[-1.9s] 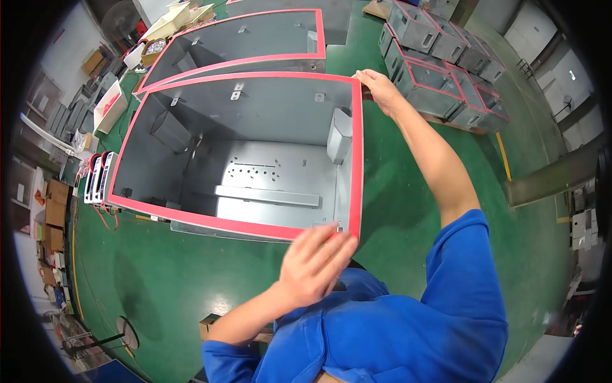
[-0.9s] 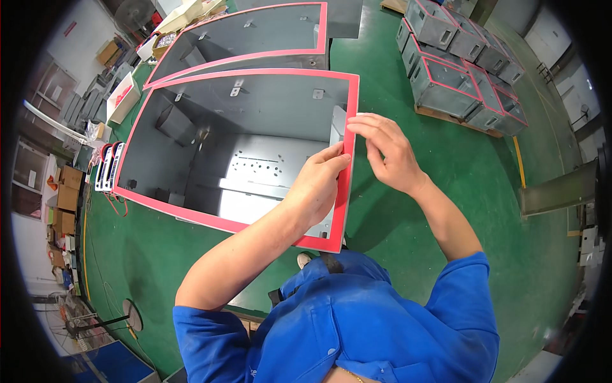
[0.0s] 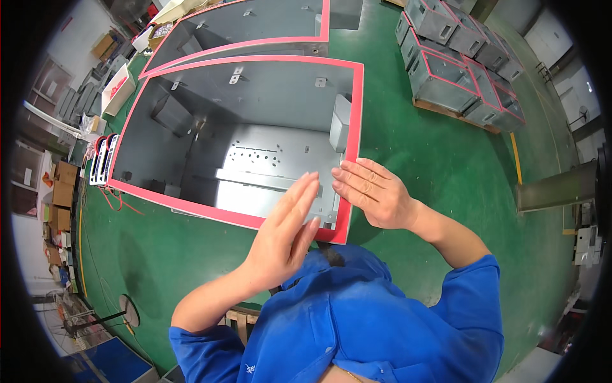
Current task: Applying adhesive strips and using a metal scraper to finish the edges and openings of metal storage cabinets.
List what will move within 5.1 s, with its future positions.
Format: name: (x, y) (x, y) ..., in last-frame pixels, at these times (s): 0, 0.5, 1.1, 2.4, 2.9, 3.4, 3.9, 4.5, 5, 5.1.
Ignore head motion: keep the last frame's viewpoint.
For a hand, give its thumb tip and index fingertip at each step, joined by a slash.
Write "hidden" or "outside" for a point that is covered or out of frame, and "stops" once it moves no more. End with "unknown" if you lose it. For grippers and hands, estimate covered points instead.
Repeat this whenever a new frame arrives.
gray metal cabinet with red-taped rim: (244, 146) (244, 146) (244, 146) (244, 146) (244, 146) (244, 146) (244, 146) (244, 146) (230, 180) (227, 186)
red-handled metal scraper: hidden hidden hidden hidden (149, 174) (149, 174) (147, 164) (145, 152) (175, 145) (170, 149)
left hand: (312, 220)/(319, 180) (327, 253)/(336, 227) (336, 254)/(345, 235) (125, 204)/(111, 191) (119, 141)/(128, 122) (125, 177)/(129, 154) (154, 179)/(151, 162) (148, 164)/(152, 159) (178, 152)/(181, 153) (173, 153)/(176, 155)
right hand: (353, 196)/(340, 182) (349, 227)/(338, 214) (372, 81)/(356, 59) (357, 69)/(381, 59) (364, 149)/(385, 120) (123, 190)/(151, 171) (139, 182)/(156, 177) (137, 180)/(155, 177) (139, 187)/(155, 188) (139, 190)/(155, 191)

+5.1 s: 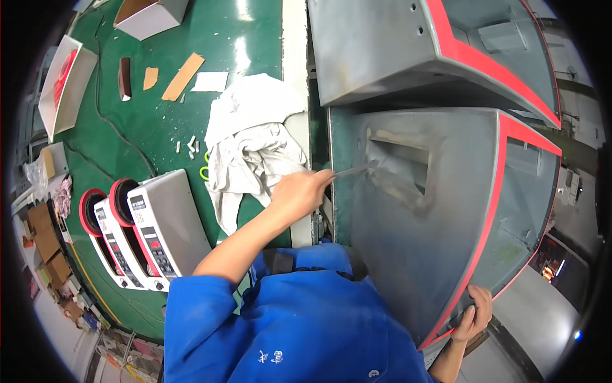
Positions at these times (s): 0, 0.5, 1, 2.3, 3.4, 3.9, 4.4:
red-handled metal scraper: (331, 177) (336, 176) (336, 178) (337, 186) (333, 163) (333, 164) (326, 166)
left hand: (328, 178)/(326, 176) (332, 182)/(334, 177) (319, 192)/(335, 175) (316, 202)/(337, 180) (330, 173)/(330, 171) (332, 171)/(332, 170) (325, 173)/(342, 157)

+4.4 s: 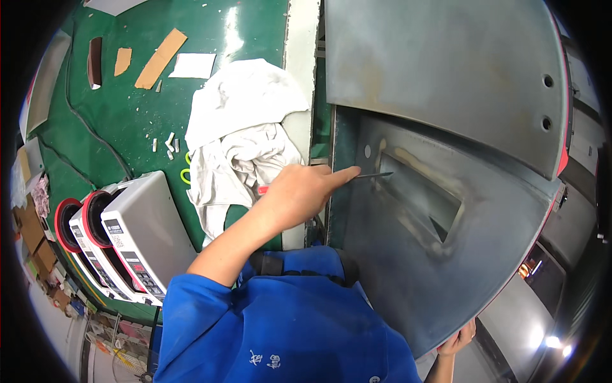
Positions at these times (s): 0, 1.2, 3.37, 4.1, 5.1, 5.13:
gray metal cabinet with red-taped rim: (442, 225) (443, 233) (405, 330) stops
red-handled metal scraper: (330, 181) (358, 160) (380, 276) (376, 242) stops
left hand: (327, 186)/(348, 169) (371, 161)/(386, 141) (373, 249)/(383, 248) (375, 235)/(381, 229) stops
right hand: (453, 325)/(456, 311) (456, 327)/(453, 318) (384, 304)/(392, 301) (395, 252)/(395, 240) (386, 252)/(388, 238) (390, 256)/(393, 241)

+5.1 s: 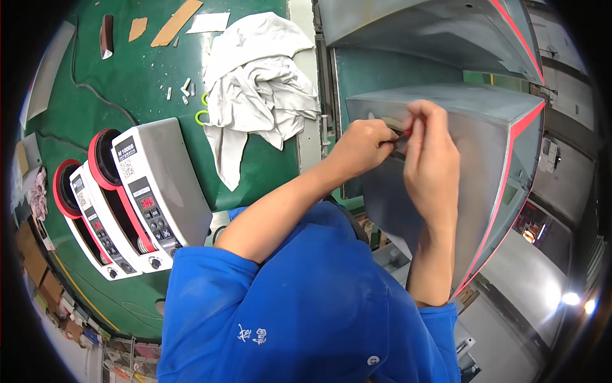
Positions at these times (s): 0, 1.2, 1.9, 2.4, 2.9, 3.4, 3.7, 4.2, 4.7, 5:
gray metal cabinet with red-taped rim: (464, 177) (464, 177) (464, 177) (464, 177) (455, 159) (457, 158) stops
red-handled metal scraper: (397, 138) (397, 141) (414, 138) (394, 128) (387, 138) (393, 144) (380, 157) (374, 170) (366, 164) (351, 174)
left hand: (391, 146)/(395, 141) (391, 144)/(397, 137) (397, 142)/(400, 140) (388, 137)/(384, 134) (389, 145)/(390, 139) (389, 156)/(398, 149) (385, 156)/(393, 148) (381, 159)/(387, 156) (374, 154)/(382, 147) (369, 160)/(377, 153)
right hand: (417, 128)/(416, 110) (418, 131)/(419, 112) (441, 144)/(438, 128) (501, 211)/(516, 177) (457, 243)/(498, 217) (453, 246)/(495, 219) (451, 249)/(492, 220) (448, 251)/(491, 219) (448, 246)/(493, 213) (448, 249)/(494, 214)

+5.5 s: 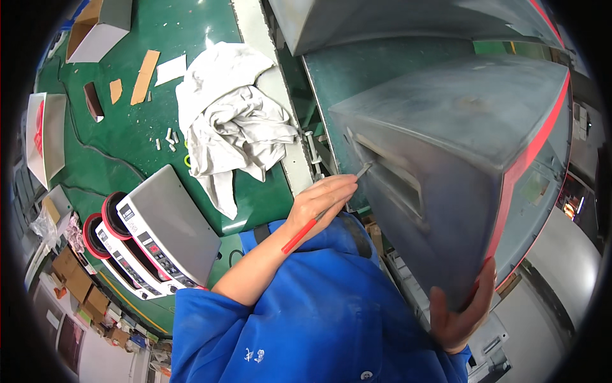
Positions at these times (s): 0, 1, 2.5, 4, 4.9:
gray metal cabinet with red-taped rim: (457, 172) (456, 187) (449, 199) (457, 161) (456, 156)
red-handled metal scraper: (325, 210) (297, 200) (331, 188) (326, 189) (327, 193)
left hand: (349, 195)/(355, 185) (324, 186)/(328, 175) (335, 190)/(343, 176) (322, 201)/(339, 175) (329, 197)/(338, 180)
right hand: (433, 289)/(488, 258) (439, 274)/(489, 249) (449, 279)/(486, 263) (450, 293)/(493, 280) (448, 296)/(487, 285)

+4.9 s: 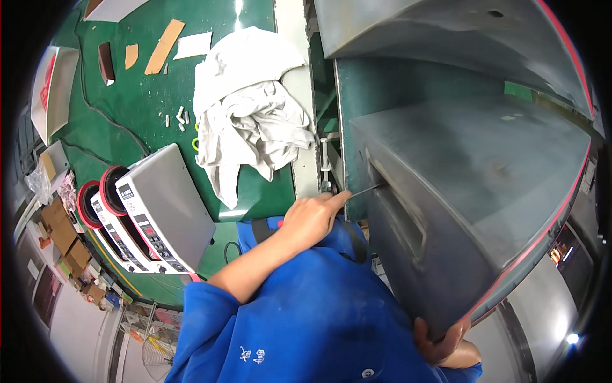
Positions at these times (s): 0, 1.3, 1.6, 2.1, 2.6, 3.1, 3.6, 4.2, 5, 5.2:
red-handled metal scraper: (331, 203) (317, 208) (319, 204) (321, 206) (318, 200) (314, 197) stops
left hand: (332, 207)/(344, 192) (323, 214)/(347, 194) (320, 212)/(345, 188) (323, 210)/(351, 189) (321, 206)/(348, 187) (320, 203)/(345, 186) (321, 199)/(346, 187) stops

